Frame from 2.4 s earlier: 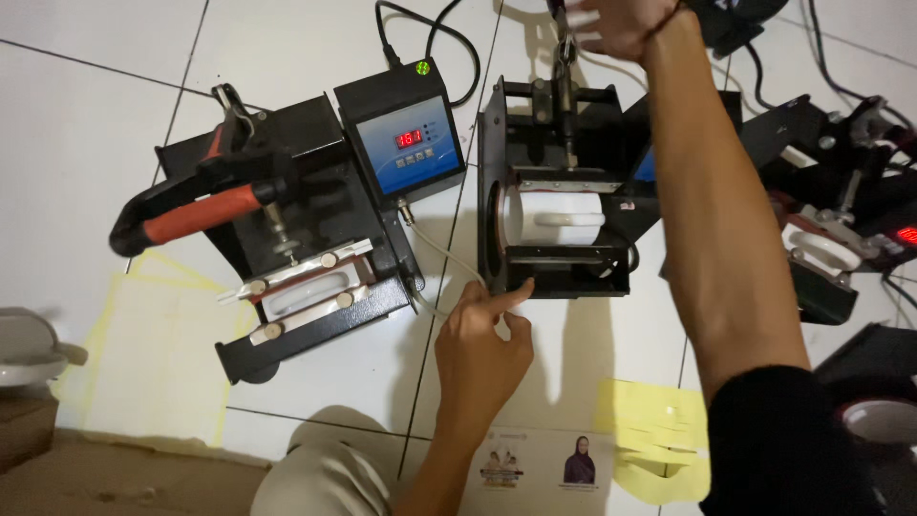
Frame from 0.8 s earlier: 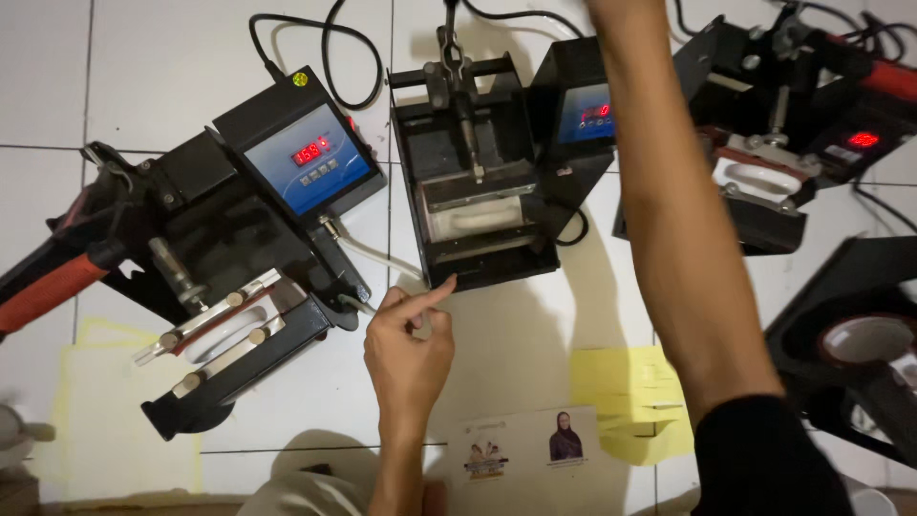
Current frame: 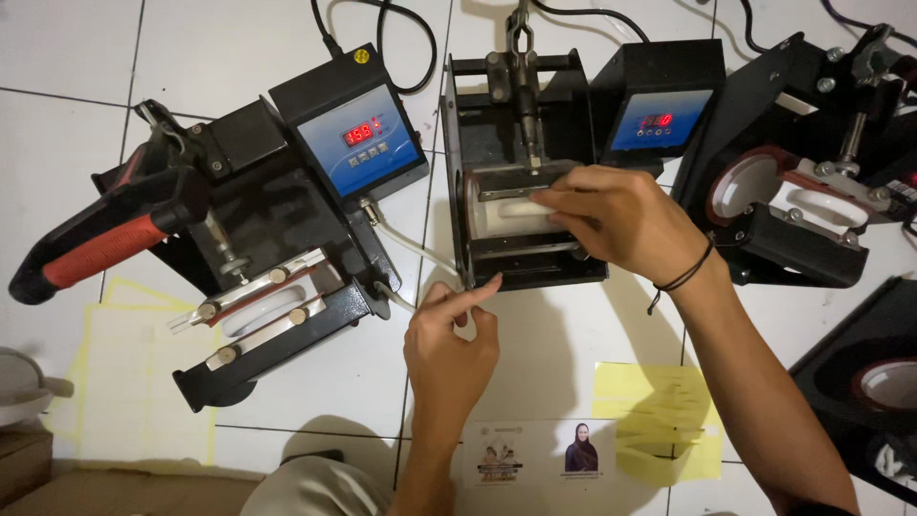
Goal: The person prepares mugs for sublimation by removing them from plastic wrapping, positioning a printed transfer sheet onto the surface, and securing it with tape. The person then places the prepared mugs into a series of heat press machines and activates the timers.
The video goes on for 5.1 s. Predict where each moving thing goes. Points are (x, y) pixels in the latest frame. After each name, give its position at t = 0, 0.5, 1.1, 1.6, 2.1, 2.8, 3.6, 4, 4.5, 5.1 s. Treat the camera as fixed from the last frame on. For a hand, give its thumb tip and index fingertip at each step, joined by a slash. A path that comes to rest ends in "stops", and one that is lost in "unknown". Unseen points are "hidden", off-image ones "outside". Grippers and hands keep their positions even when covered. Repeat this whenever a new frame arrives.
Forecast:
black heat press lever handle: hidden hidden (552, 89) (577, 80) (577, 80) (577, 80) (577, 80) (577, 80) hidden hidden
left hand: (477, 323)/(502, 289) (475, 320)/(498, 283) (475, 320)/(498, 284) (474, 326)/(498, 288) (474, 324)/(496, 288) (477, 321)/(501, 283) (485, 330)/(497, 288) (498, 436)/(516, 400) outside outside

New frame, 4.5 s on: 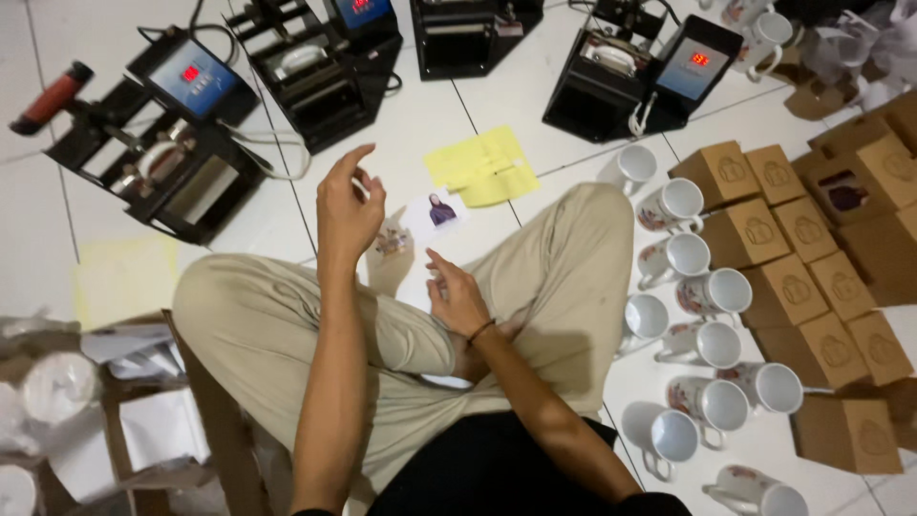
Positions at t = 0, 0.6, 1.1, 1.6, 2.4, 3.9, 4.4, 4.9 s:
left hand: (376, 193)/(375, 157) (352, 233)/(336, 190) outside outside outside outside outside (68, 424)/(141, 432)
right hand: (432, 291)/(429, 257) (404, 303)/(398, 281) (71, 454)/(58, 459) (131, 386)/(66, 390) outside outside (35, 444)/(44, 435) (21, 462)/(50, 437)

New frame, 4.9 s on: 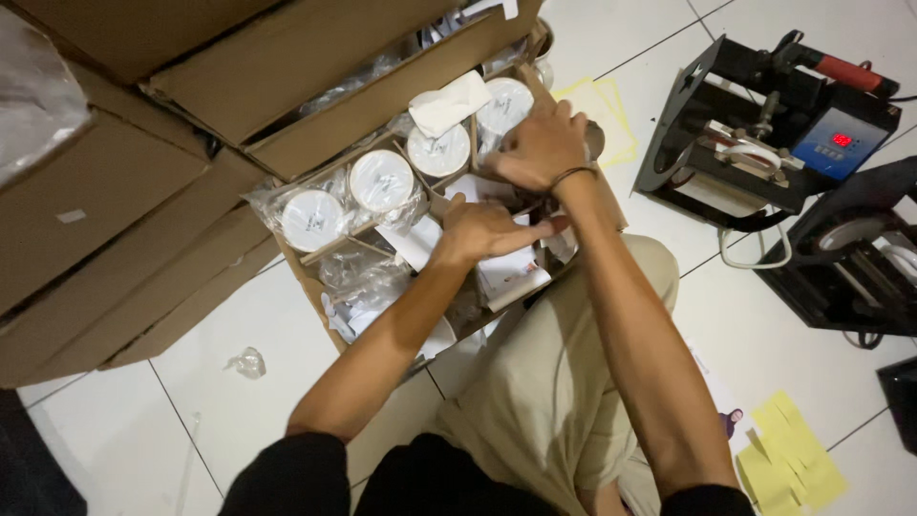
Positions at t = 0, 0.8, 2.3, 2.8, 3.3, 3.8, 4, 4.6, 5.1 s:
plain white mug: (533, 155) (580, 321) (801, 460) (819, 500) (777, 505) (791, 494) (800, 499) (827, 492) (794, 476)
printed transfer sheet: (725, 411) (725, 411) (725, 411) (725, 411) (725, 411) (725, 411) (689, 389) (679, 406) (701, 445)
clear plastic mug wrapper: (533, 158) (677, 344) (519, 265) (526, 269) stops
left hand: (564, 232)/(516, 245) (596, 382)/(576, 330) (505, 282)/(496, 281) (518, 274)/(513, 263) (725, 453)/(774, 436) (704, 438)/(747, 416) (713, 427)/(745, 414) (766, 436)/(785, 435) (793, 495)/(804, 442)
right hand: (496, 171)/(508, 175) (746, 429)/(742, 434) outside/(857, 506) outside outside outside outside outside outside/(794, 507)

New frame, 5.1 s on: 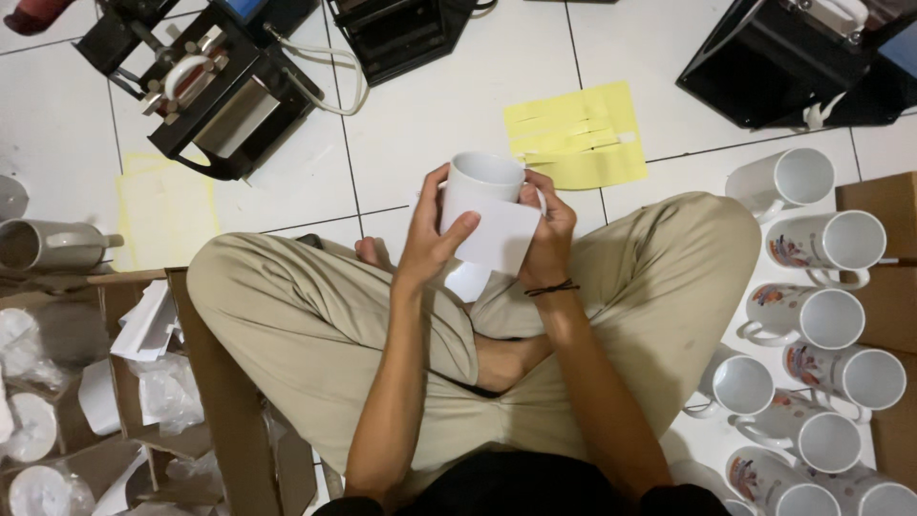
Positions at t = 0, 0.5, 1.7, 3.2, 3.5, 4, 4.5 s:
plain white mug: (484, 201) (477, 207) (422, 220) (412, 235) (418, 231) stops
printed transfer sheet: (494, 232) (483, 230) (426, 224) (435, 231) (440, 229) (444, 226) (448, 224)
left hand: (479, 225)/(458, 173) (468, 215)/(458, 169) (440, 227)/(422, 212) (417, 256)/(424, 204) (425, 247)/(435, 204) (435, 245)/(438, 204) (442, 246)/(438, 200)
right hand: (527, 194)/(515, 215) (520, 197)/(501, 212) (446, 259)/(469, 204) (445, 273)/(454, 227) stops

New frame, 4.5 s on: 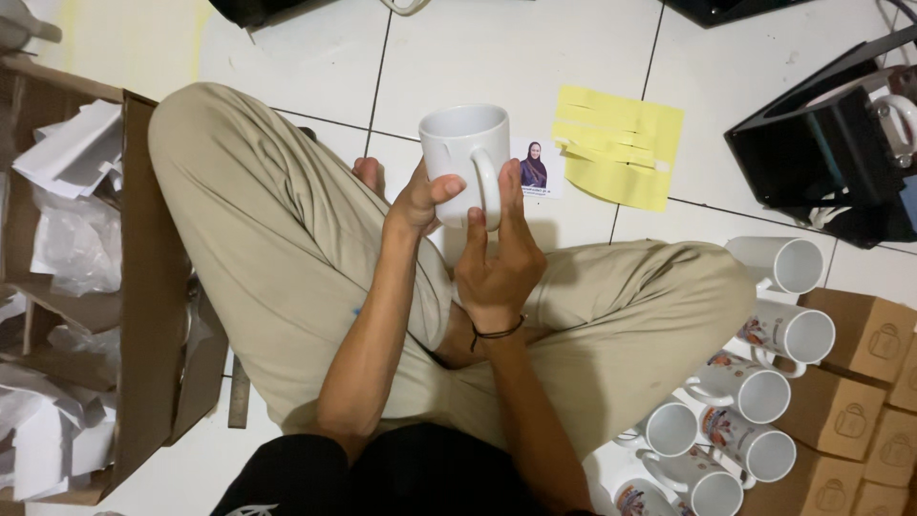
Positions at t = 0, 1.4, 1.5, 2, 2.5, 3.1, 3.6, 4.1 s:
plain white mug: (466, 162) (489, 163) (486, 162) (472, 141) (460, 141) (461, 161) stops
printed transfer sheet: (457, 175) (484, 171) (481, 169) (465, 167) (458, 166) (462, 188) stops
yellow tape backing sheet: (618, 146) (618, 146) (618, 146) (618, 146) (607, 122) (589, 109) stops
left hand: (474, 193)/(483, 142) (483, 166)/(495, 161) (489, 177)/(498, 163) (487, 196)/(458, 142) (480, 195)/(446, 139) (471, 216)/(439, 144) (470, 208)/(435, 150) (469, 212)/(442, 140)
right hand: (482, 217)/(509, 180) (482, 200)/(523, 170) (486, 201)/(523, 169) (479, 200)/(508, 164) (635, 142)/(675, 138) (630, 111)/(661, 105) (639, 109)/(665, 103) (635, 113)/(654, 114)

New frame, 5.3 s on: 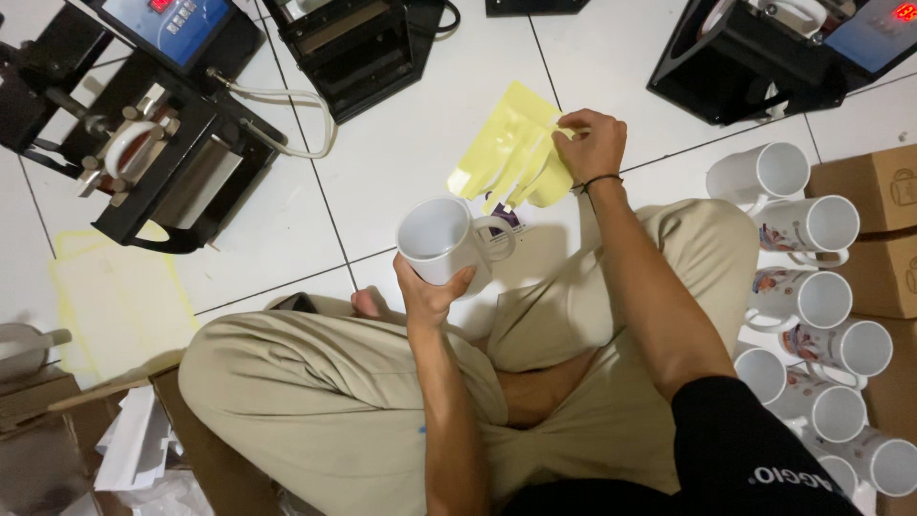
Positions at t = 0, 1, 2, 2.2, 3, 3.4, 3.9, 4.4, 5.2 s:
plain white mug: (443, 245) (443, 244) (444, 243) (443, 242) (434, 238) stops
printed transfer sheet: (454, 265) (453, 262) (454, 263) (454, 263) (436, 245) stops
small piece of tape: hidden hidden (567, 111) (574, 99) (472, 235) (462, 221) (459, 220) (457, 225) hidden
left hand: (483, 278)/(440, 238) (481, 280)/(440, 238) (474, 274)/(437, 241) (474, 273)/(442, 242) (469, 246)/(442, 240) (472, 245)/(444, 236) (460, 246)/(434, 239) stops
right hand: (558, 142)/(559, 126) (545, 136)/(549, 122) (575, 114)/(573, 116) (588, 110)/(587, 111) (484, 261)/(467, 222) (473, 255)/(453, 218) (454, 251)/(473, 193) (456, 250)/(470, 203) (473, 229)/(484, 183)

